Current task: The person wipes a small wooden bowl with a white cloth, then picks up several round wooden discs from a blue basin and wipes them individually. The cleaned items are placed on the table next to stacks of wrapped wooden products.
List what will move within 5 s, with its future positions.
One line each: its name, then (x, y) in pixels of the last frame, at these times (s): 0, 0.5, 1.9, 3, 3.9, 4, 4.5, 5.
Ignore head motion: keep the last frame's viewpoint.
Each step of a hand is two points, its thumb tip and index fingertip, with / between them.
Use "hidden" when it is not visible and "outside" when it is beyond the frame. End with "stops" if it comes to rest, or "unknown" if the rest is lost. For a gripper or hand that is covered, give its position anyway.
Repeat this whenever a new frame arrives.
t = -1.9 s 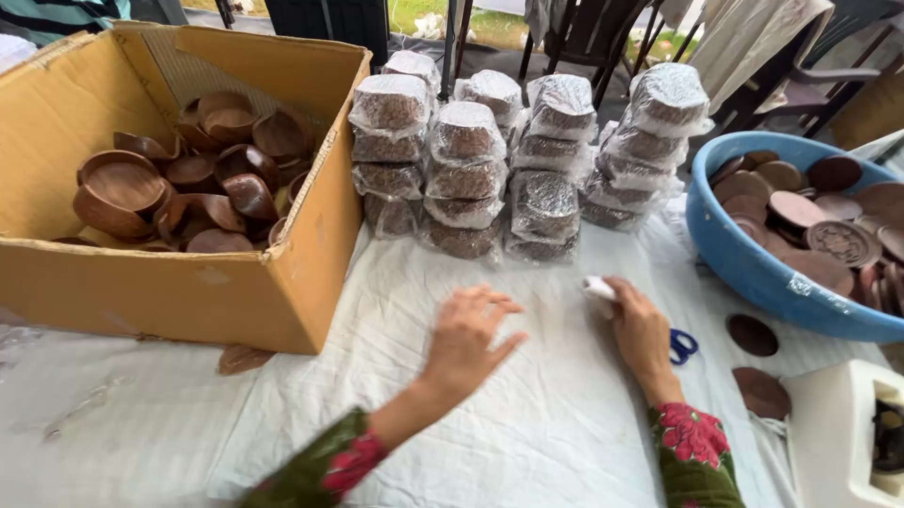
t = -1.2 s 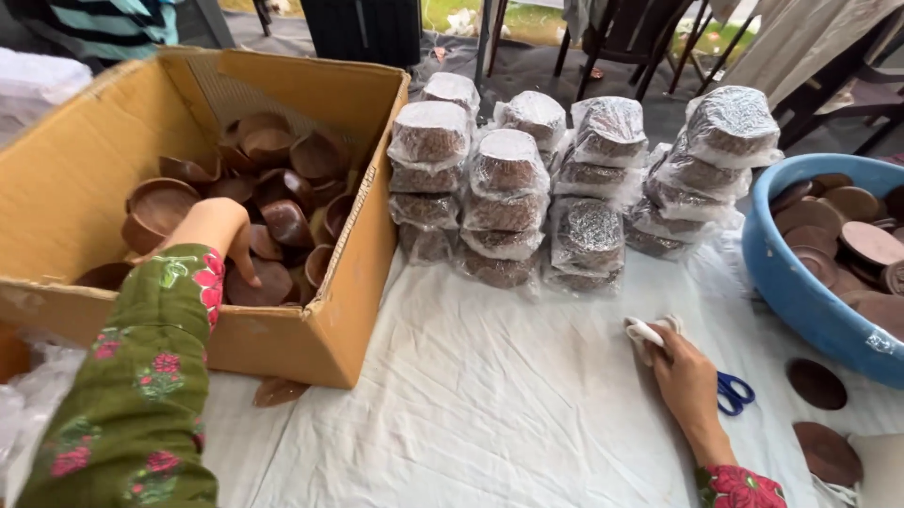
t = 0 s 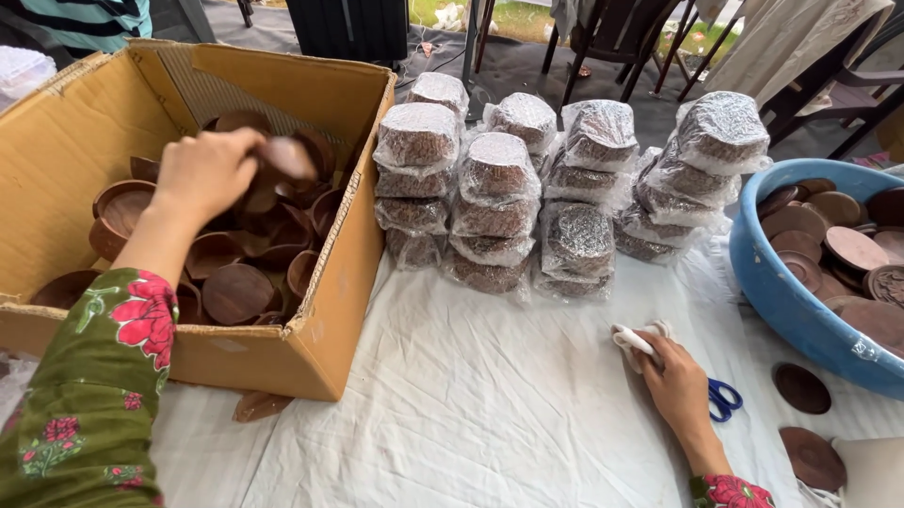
small wooden bowl: (274, 164) (302, 121) (574, 403) stops
white cloth: (636, 341) (634, 338) (597, 374) (614, 392) (605, 389) (605, 384) (605, 394) (595, 382)
left hand: (249, 162)/(253, 150) (273, 111)/(269, 83) (554, 376)/(554, 357) (556, 383)/(559, 364) (554, 388)/(561, 354) (555, 388)/(562, 355) (555, 391)/(555, 362) (573, 394)/(560, 361)
right hand: (637, 353)/(638, 330) (637, 354)/(633, 329) (606, 392)/(598, 372) (617, 380)/(592, 354) (602, 376)/(586, 357) (605, 368)/(586, 355) (603, 388)/(581, 368) (587, 399)/(590, 370)

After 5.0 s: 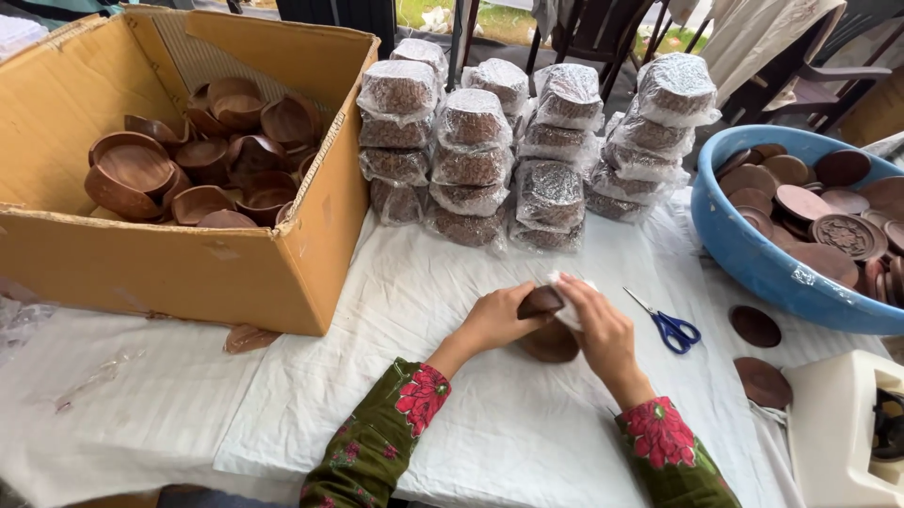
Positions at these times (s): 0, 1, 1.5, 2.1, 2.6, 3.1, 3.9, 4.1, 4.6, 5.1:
small wooden bowl: (545, 325) (532, 288) (554, 290) (553, 307) (546, 288) (566, 318) (549, 294) (546, 297) (537, 294) (540, 292)
white cloth: (564, 294) (539, 318) (593, 299) (590, 308) (582, 300) (598, 296) (584, 301) (581, 307) (547, 303) (548, 306)
left hand: (547, 321)/(537, 295) (513, 266)/(538, 274) (575, 332)/(537, 250) (567, 348)/(552, 265) (564, 327)/(534, 252) (563, 351)/(575, 288) (565, 341)/(525, 247) (560, 346)/(528, 256) (513, 257)/(551, 263) (534, 271)/(549, 246)
right hand: (557, 313)/(558, 281) (527, 328)/(535, 293) (585, 292)/(576, 287) (592, 290)/(570, 282) (574, 299)/(564, 279) (597, 282)/(584, 294) (579, 295)/(571, 294) (581, 294)/(564, 291) (556, 328)/(535, 296) (558, 324)/(549, 282)

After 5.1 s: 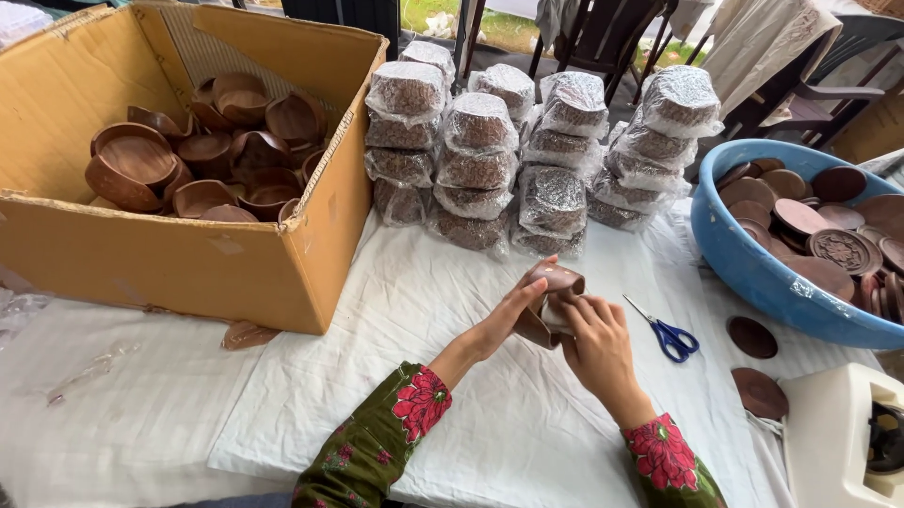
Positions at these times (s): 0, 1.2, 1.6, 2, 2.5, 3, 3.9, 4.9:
white cloth: (554, 316) (557, 325) (550, 327) (548, 325) (550, 345) (561, 322) (545, 323) (563, 322)
left hand: (542, 280)/(555, 256) (540, 284)/(553, 262) (534, 282)/(554, 268) (539, 287)/(562, 292) (531, 287)/(556, 288) (525, 279)/(555, 277) (529, 282)/(555, 292) (531, 282)/(560, 286)
right hand: (564, 335)/(556, 292) (566, 331)/(563, 311) (567, 345)/(546, 324) (564, 338)/(546, 308) (560, 352)/(552, 337) (573, 320)/(565, 307) (567, 348)/(540, 302) (576, 326)/(560, 302)

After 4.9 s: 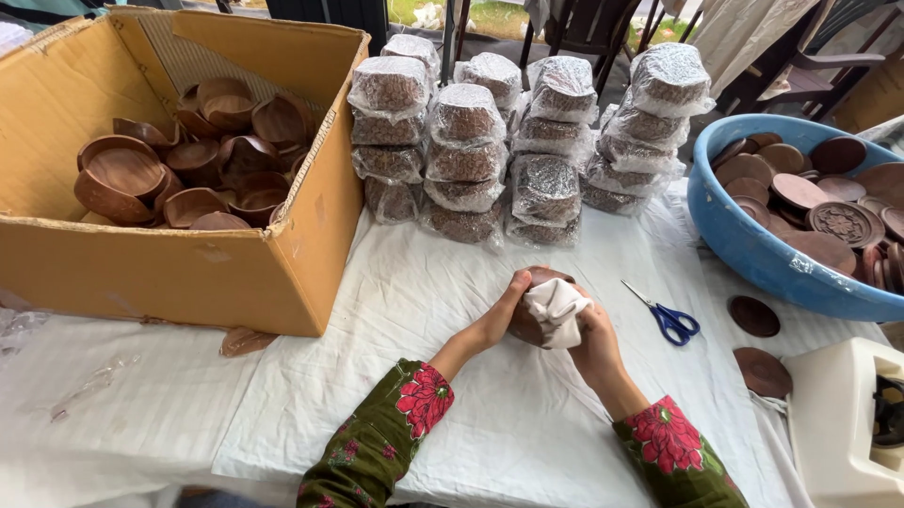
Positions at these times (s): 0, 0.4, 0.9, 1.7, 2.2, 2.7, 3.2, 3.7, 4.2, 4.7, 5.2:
small wooden bowl: (537, 303) (538, 302) (539, 302) (545, 309) (548, 307) (541, 307) (540, 306) (539, 307) (554, 311) (535, 294) (521, 293)
white cloth: (557, 309) (548, 310) (541, 309) (550, 326) (557, 328) (562, 305) (544, 309) (555, 302) (553, 334) (590, 319) (540, 340)
left hand: (522, 271)/(552, 273) (519, 271)/(554, 277) (521, 276)/(540, 265) (532, 283)/(550, 270) (539, 289)/(555, 271) (524, 277)/(547, 269) (522, 275)/(548, 274) (526, 278)/(543, 269) (544, 292)/(559, 275) (536, 284)/(518, 258) (509, 265)/(510, 256)
right hand: (570, 313)/(553, 289) (551, 321)/(551, 297) (556, 335)/(534, 297) (548, 332)/(553, 324) (567, 318)/(548, 316) (555, 305)/(566, 285) (561, 331)/(542, 301) (560, 320)/(558, 292) (555, 336)/(546, 327) (611, 294)/(588, 291) (535, 323)/(534, 313)

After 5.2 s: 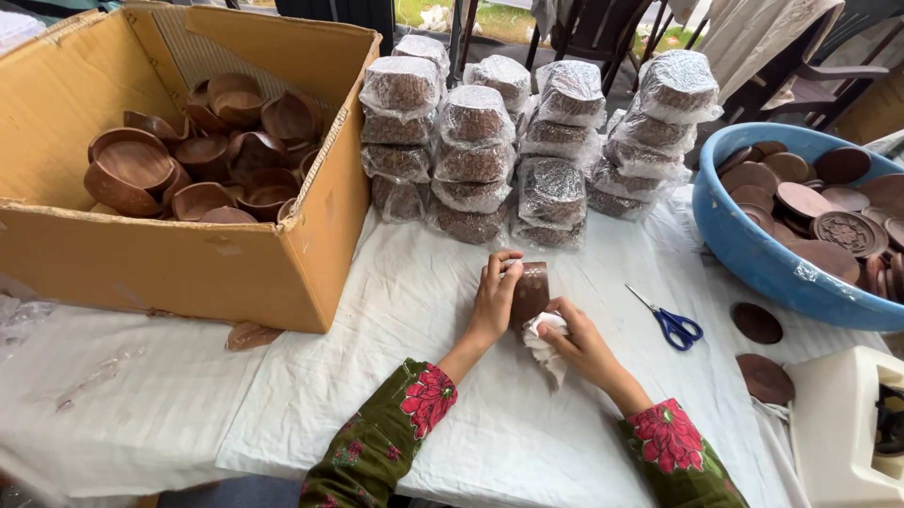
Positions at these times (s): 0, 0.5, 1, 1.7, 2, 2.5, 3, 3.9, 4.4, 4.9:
small wooden bowl: (527, 295) (543, 329) (541, 328) (534, 302) (542, 298) (539, 303) (538, 301) (541, 300) (537, 301) (534, 302)
white cloth: (545, 341) (568, 318) (561, 291) (560, 297) (551, 307) (564, 291) (549, 297) (564, 297) (554, 284) (543, 292)
left hand: (516, 266)/(517, 257) (538, 281)/(538, 278) (533, 280)/(533, 298) (516, 272)/(539, 281) (518, 273)/(540, 281) (515, 275)/(538, 280) (514, 273)/(534, 281) stops
right hand: (540, 325)/(539, 315) (569, 306)/(558, 305) (591, 302)/(590, 276) (559, 335)/(542, 321) (560, 336)/(537, 310) (556, 305)/(561, 288) (563, 321)/(541, 302) (573, 309)/(568, 300) (565, 309)/(552, 279) (554, 325)/(534, 293)

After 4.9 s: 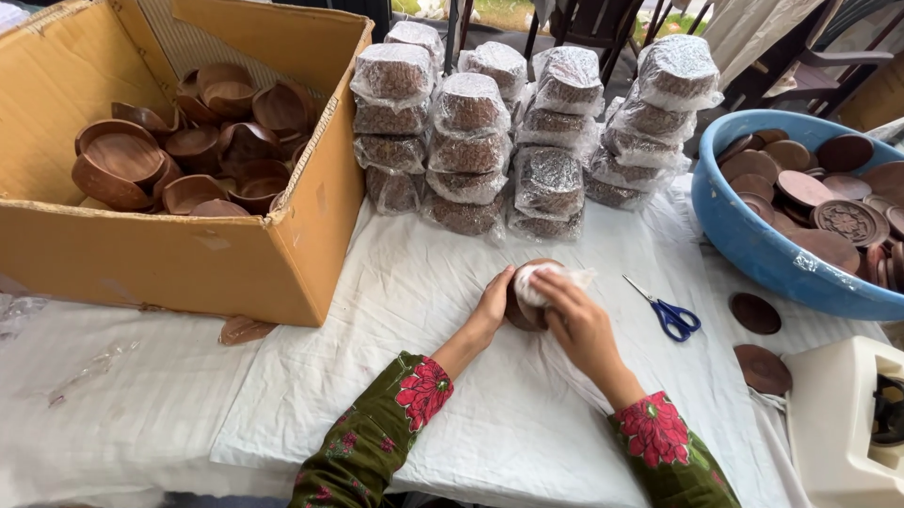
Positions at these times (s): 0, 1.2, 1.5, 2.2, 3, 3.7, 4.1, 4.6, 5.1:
small wooden bowl: (531, 295) (564, 307) (551, 303) (546, 302) (555, 304) (558, 297) (562, 298) (564, 299) (557, 295)
white cloth: (538, 285) (596, 267) (591, 261) (558, 281) (572, 291) (552, 297) (570, 293) (574, 339) (573, 318)
left hand: (507, 267)/(527, 272) (572, 342)/(556, 300) (551, 351)/(535, 249) (543, 350)/(532, 260) (549, 344)/(550, 261) (551, 332)/(555, 260) (552, 333)/(570, 266) stops
right hand: (550, 317)/(530, 286) (620, 286)/(607, 262) (612, 284)/(605, 257) (565, 304)/(562, 274) (581, 309)/(573, 308) (556, 321)/(549, 283) (567, 310)/(571, 305) (574, 316)/(564, 314) (575, 306)/(562, 293)

